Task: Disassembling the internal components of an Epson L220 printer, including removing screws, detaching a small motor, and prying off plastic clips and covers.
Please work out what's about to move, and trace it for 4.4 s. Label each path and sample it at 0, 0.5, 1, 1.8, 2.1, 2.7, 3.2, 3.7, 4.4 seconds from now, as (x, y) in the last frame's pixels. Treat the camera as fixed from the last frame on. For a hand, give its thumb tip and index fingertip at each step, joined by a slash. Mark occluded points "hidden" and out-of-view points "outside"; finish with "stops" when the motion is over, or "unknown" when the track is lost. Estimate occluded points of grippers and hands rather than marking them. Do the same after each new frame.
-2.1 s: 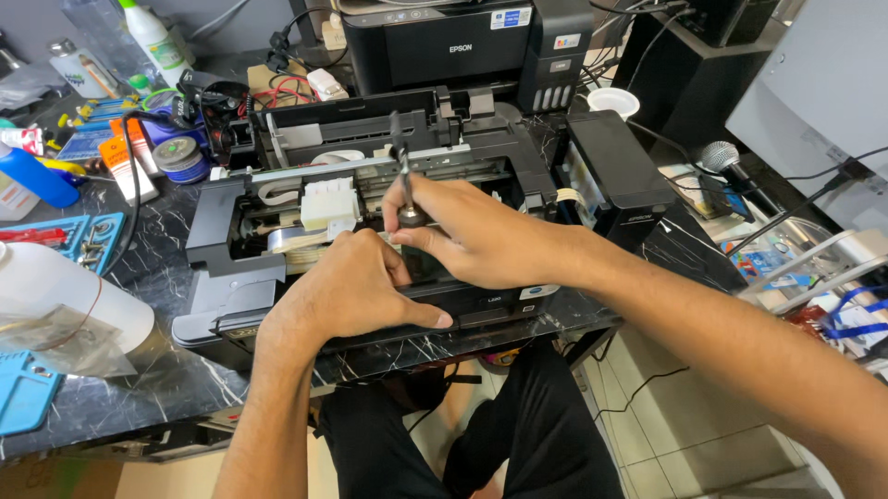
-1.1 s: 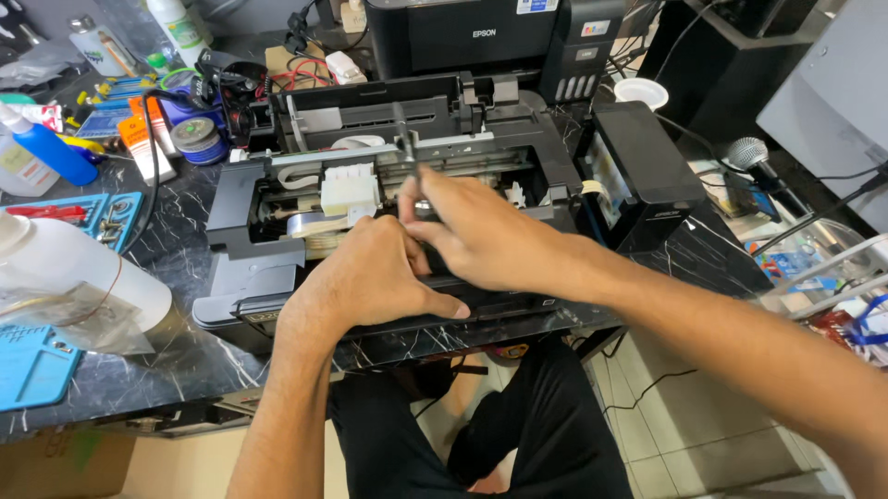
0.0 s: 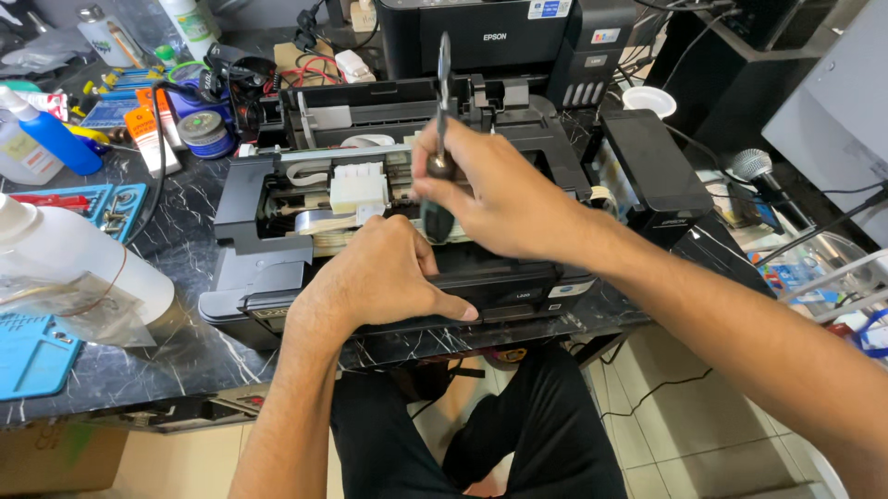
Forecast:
green-handled soldering iron: (440, 166) (462, 188) (481, 199) (644, 221) (611, 264) (617, 292) (648, 271) stops
left hand: (467, 317)/(436, 302) (465, 321)/(433, 304) (470, 317)/(437, 297) (579, 222)/(549, 140) (572, 231)/(567, 155) (500, 172)/(572, 167) (518, 176)/(556, 186) (518, 166)/(560, 166) (523, 171)/(560, 171)
right hand: (422, 183)/(419, 175) (448, 211)/(447, 201) (459, 219)/(458, 207) (627, 230)/(629, 200) (595, 280)/(603, 251) (625, 323)/(597, 281) (629, 258)/(625, 250) (533, 188)/(582, 165) (551, 186)/(586, 189)

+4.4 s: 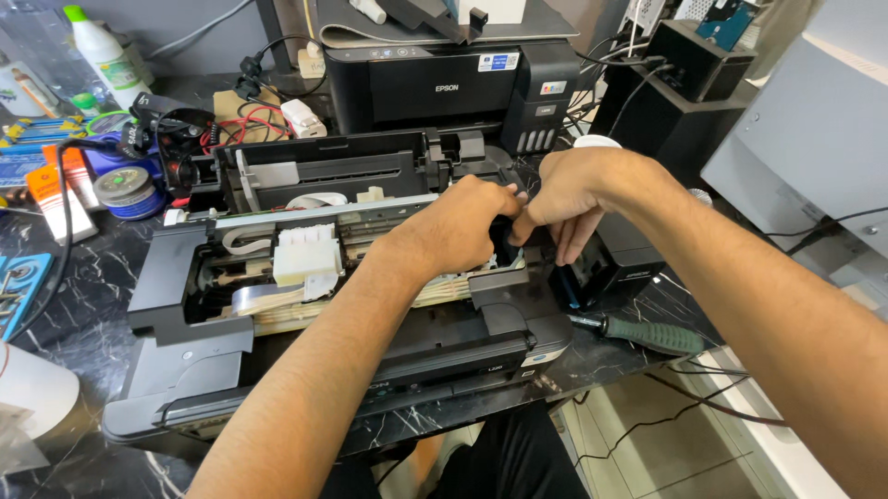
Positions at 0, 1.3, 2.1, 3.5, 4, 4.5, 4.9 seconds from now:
left hand: (490, 225)/(528, 223) (508, 247)/(513, 245) (514, 240)/(519, 242) (503, 249)/(490, 227) (533, 276)/(509, 274) (516, 294)/(496, 291) (513, 253)/(492, 260)
right hand: (522, 243)/(556, 243) (542, 245)/(538, 252) (556, 287)/(539, 259) (584, 215)/(559, 192) (544, 224)/(502, 227) (546, 218)/(495, 224) (538, 260)/(499, 235)

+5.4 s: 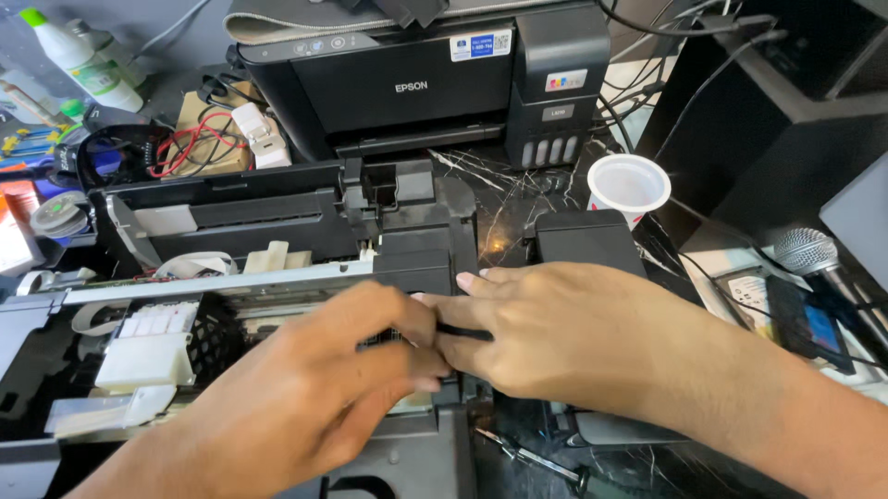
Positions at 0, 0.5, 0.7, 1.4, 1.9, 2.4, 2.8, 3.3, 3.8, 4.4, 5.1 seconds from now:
left hand: (414, 379)/(437, 382) (420, 387)/(431, 377) (411, 376)/(439, 368) (395, 322)/(469, 338) (477, 313)/(519, 313) (506, 300)/(531, 294) (503, 289)/(520, 296) (486, 276)/(510, 293) (473, 285)/(481, 287) (417, 322)/(475, 321) (427, 357)/(456, 329)
right hand: (502, 337)/(447, 333) (529, 353)/(457, 338) (542, 342)/(431, 330) (499, 349)/(501, 306) (485, 336)/(513, 343) (450, 341)/(514, 387) (441, 345)/(504, 386) (437, 349)/(484, 375) (440, 350)/(497, 393) (513, 328)/(510, 331) (403, 415)/(490, 335)

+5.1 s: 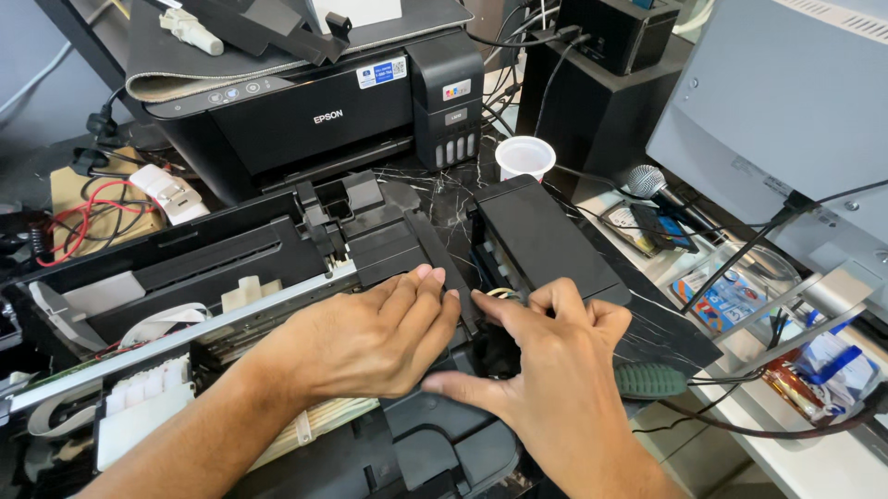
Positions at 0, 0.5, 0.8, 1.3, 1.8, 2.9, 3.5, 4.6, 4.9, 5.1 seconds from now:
left hand: (439, 324)/(453, 296) (440, 324)/(451, 300) (432, 313)/(449, 289) (447, 319)/(464, 306) (477, 309)/(477, 305) (471, 301)/(478, 295) (452, 309)/(481, 300) (420, 336)/(446, 260) (446, 333)/(452, 256) (469, 330)/(450, 271)
right hand: (427, 389)/(476, 296) (432, 377)/(473, 300) (423, 384)/(475, 296) (432, 369)/(510, 334) (442, 369)/(493, 331) (453, 362)/(499, 330) (452, 365)/(496, 321) (466, 354)/(493, 312) (469, 283)/(495, 302) (469, 292)/(475, 285)

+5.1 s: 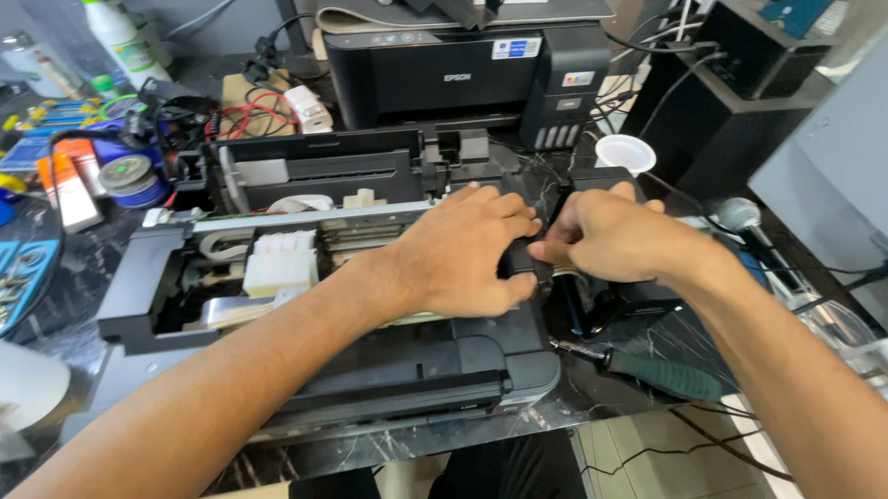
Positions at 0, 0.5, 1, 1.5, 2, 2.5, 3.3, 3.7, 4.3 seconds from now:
thin metal pry tool: hidden hidden hidden hidden hidden hidden hidden (757, 328) (622, 298)
left hand: (533, 281)/(528, 233) (537, 289)/(529, 237) (521, 274)/(536, 248) (516, 254)/(510, 266) (518, 250)/(529, 253) (480, 270)/(525, 256) (687, 319)/(700, 276) (706, 289)/(805, 236) (586, 378)/(575, 442)
right hand: (537, 258)/(543, 256) (533, 262)/(547, 268) (563, 253)/(560, 269) (565, 275)/(550, 257) (559, 290)/(549, 268) (606, 300)/(597, 278) (667, 288)/(672, 272) (741, 309)/(761, 318) (605, 297)/(561, 337)

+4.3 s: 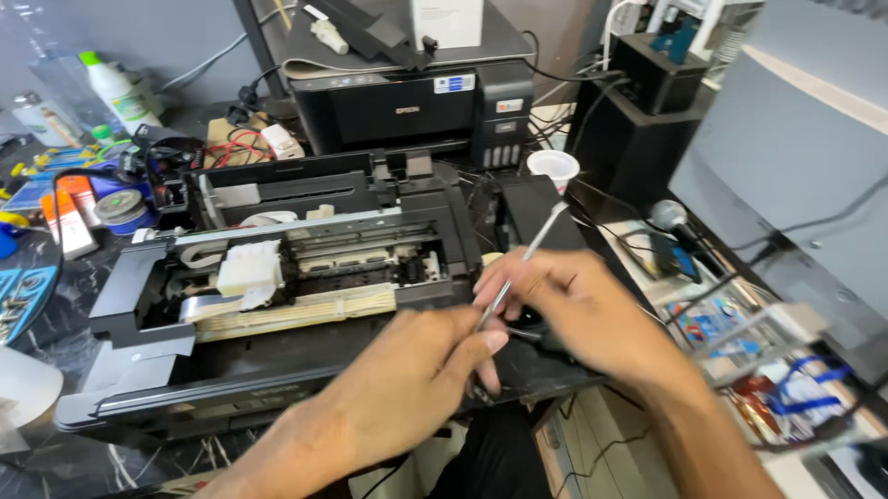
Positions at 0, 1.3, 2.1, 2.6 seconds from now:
thin metal pry tool: (522, 266) (548, 331) (503, 337) (537, 306)
left hand: (496, 332)/(492, 389) (452, 256)/(473, 246) (462, 250)/(478, 241) (454, 245)/(477, 237)
right hand: (505, 264)/(479, 304) (515, 320)/(498, 309) (478, 306)/(484, 304) (526, 293)/(497, 294)

